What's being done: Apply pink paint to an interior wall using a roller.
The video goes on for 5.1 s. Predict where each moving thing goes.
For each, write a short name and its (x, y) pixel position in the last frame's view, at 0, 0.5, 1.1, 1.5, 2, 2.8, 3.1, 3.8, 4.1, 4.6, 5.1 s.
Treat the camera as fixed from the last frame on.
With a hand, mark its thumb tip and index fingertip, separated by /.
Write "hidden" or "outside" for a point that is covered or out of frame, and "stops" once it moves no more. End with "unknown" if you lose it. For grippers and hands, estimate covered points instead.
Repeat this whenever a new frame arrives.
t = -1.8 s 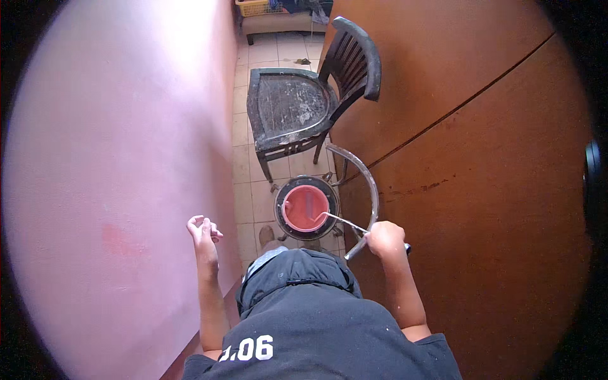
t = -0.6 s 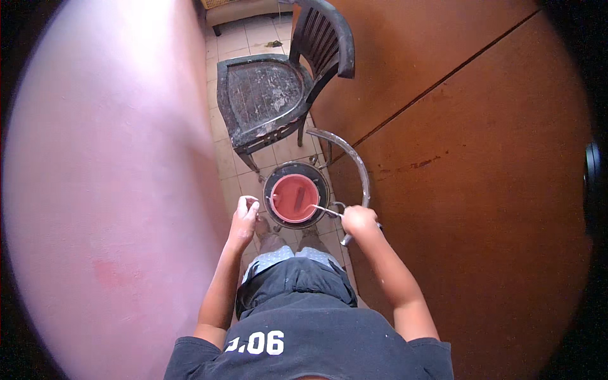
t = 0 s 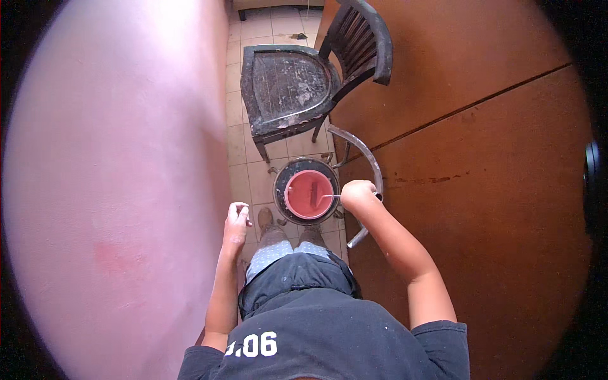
long-handled paint roller: (333, 196) (337, 192) (329, 198) (327, 198) (327, 196) (341, 192) (341, 191) (344, 201) (348, 216) (359, 227) (360, 226)
left hand: (245, 208)/(247, 208) (243, 206)/(244, 207) (277, 202)/(275, 197) (308, 200)/(310, 198) (294, 192)/(295, 192) (305, 193)/(306, 190) (306, 193)/(306, 190) (295, 195)/(293, 190) (297, 194)/(291, 188) (297, 190)/(289, 186) (294, 187)/(289, 186)
right hand: (350, 206)/(354, 199) (356, 200)/(359, 196) (349, 207)/(352, 205) (345, 215)/(348, 213) (346, 212)/(348, 210) (357, 212)/(358, 210) (356, 212)/(358, 210) (357, 218)/(359, 220) (373, 233)/(379, 244) (384, 248)/(380, 253) unknown

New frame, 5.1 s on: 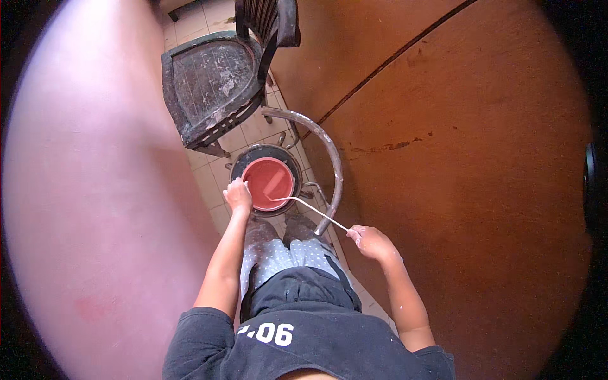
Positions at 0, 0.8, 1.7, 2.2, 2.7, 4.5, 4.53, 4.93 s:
long-handled paint roller: (321, 213) (322, 213) (319, 217) (313, 231) (309, 241) (300, 233) (302, 234) (296, 240)
left hand: (247, 183)/(241, 184) (248, 180)/(242, 181) (225, 213)/(222, 215) (239, 266)/(238, 262) (253, 307)/(253, 304) (260, 286)/(262, 280) stops

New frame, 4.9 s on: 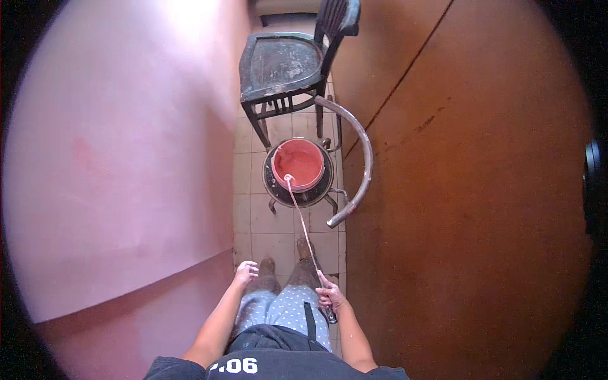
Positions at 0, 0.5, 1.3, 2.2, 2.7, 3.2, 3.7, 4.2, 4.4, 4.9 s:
long-handled paint roller: (305, 231) (303, 229) (321, 220) (318, 213) (325, 214) (314, 211) (322, 212) (317, 226) (312, 227) (305, 229)
left hand: (250, 266)/(256, 263) (237, 265)/(242, 263) (241, 266)/(245, 262) (238, 266)/(242, 262) (240, 268)/(244, 263) (232, 273)/(235, 268) (234, 269)/(237, 264) (233, 271)/(236, 267) (235, 277)/(239, 275) (270, 285)/(275, 284)
right hand: (317, 291)/(319, 273) (309, 288)/(310, 268) (323, 266)/(320, 252) (323, 253)/(316, 239) (330, 257)/(323, 242) (329, 246)/(318, 234) (337, 253)/(325, 239) (323, 275)/(323, 263) (316, 276)/(316, 265) (312, 284)/(311, 274)

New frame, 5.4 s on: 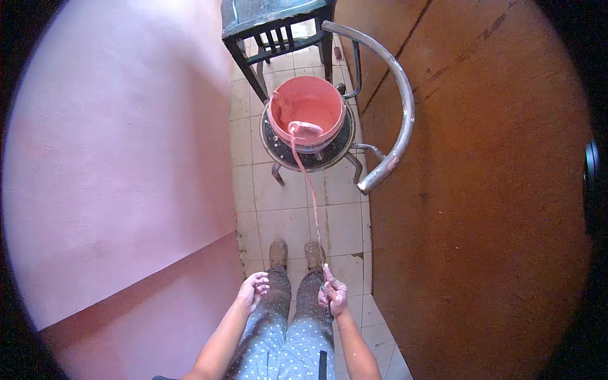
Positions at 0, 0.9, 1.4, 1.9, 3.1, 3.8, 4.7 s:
long-handled paint roller: (314, 203) (305, 200) (295, 199) (317, 205) (305, 206) (314, 203) (325, 208)
left hand: (259, 278)/(265, 275) (260, 283)/(265, 279) (262, 283)/(267, 276) (260, 282)/(265, 275) (257, 277)/(262, 270) (243, 255)/(249, 249) (235, 243)/(242, 234)
right hand: (327, 283)/(324, 267) (315, 275)/(312, 259) (308, 281)/(304, 265) (318, 280)/(316, 264) (311, 289)/(309, 270) (326, 281)/(318, 259) (334, 261)/(325, 244)

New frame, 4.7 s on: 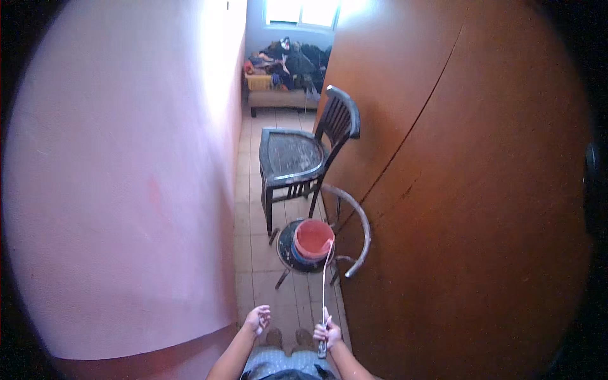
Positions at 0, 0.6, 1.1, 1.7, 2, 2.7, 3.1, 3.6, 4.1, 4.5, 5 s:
long-handled paint roller: (324, 287) (326, 280) (329, 281) (321, 282) (322, 289) (327, 292) (329, 288) (328, 284) (343, 280) (329, 280) (312, 292)
left hand: (263, 311)/(266, 306) (256, 316)/(260, 311) (247, 312)/(252, 310) (251, 320)/(254, 315) (252, 323)/(253, 317) (245, 319)/(246, 311) (244, 323)/(245, 316) (246, 323)/(247, 316) (244, 322)/(244, 315) (247, 318)/(249, 311) (248, 321)/(249, 314)
right hand: (331, 316)/(324, 308) (337, 311)/(327, 303) (340, 313)/(330, 305) (336, 312)/(325, 305) (334, 316)/(322, 309) (342, 320)/(328, 311) (344, 314)/(330, 306) (345, 309)/(328, 300) (357, 307)/(341, 297) (343, 310)/(331, 302) (321, 324)/(319, 316)

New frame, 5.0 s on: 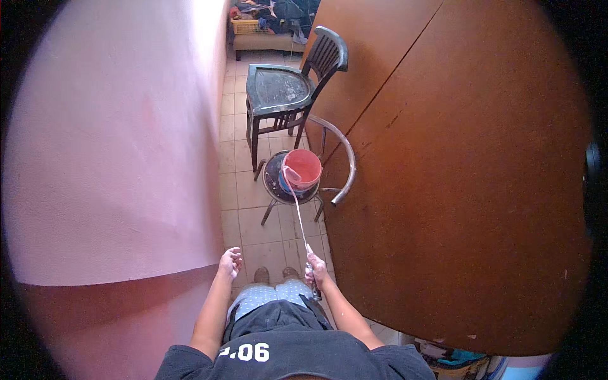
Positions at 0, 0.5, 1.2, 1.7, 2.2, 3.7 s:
left hand: (235, 255)/(237, 248) (236, 261)/(237, 253) (235, 271)/(235, 263) stops
right hand: (310, 254)/(307, 247) (312, 245)/(304, 238) (321, 245)/(313, 239) unknown

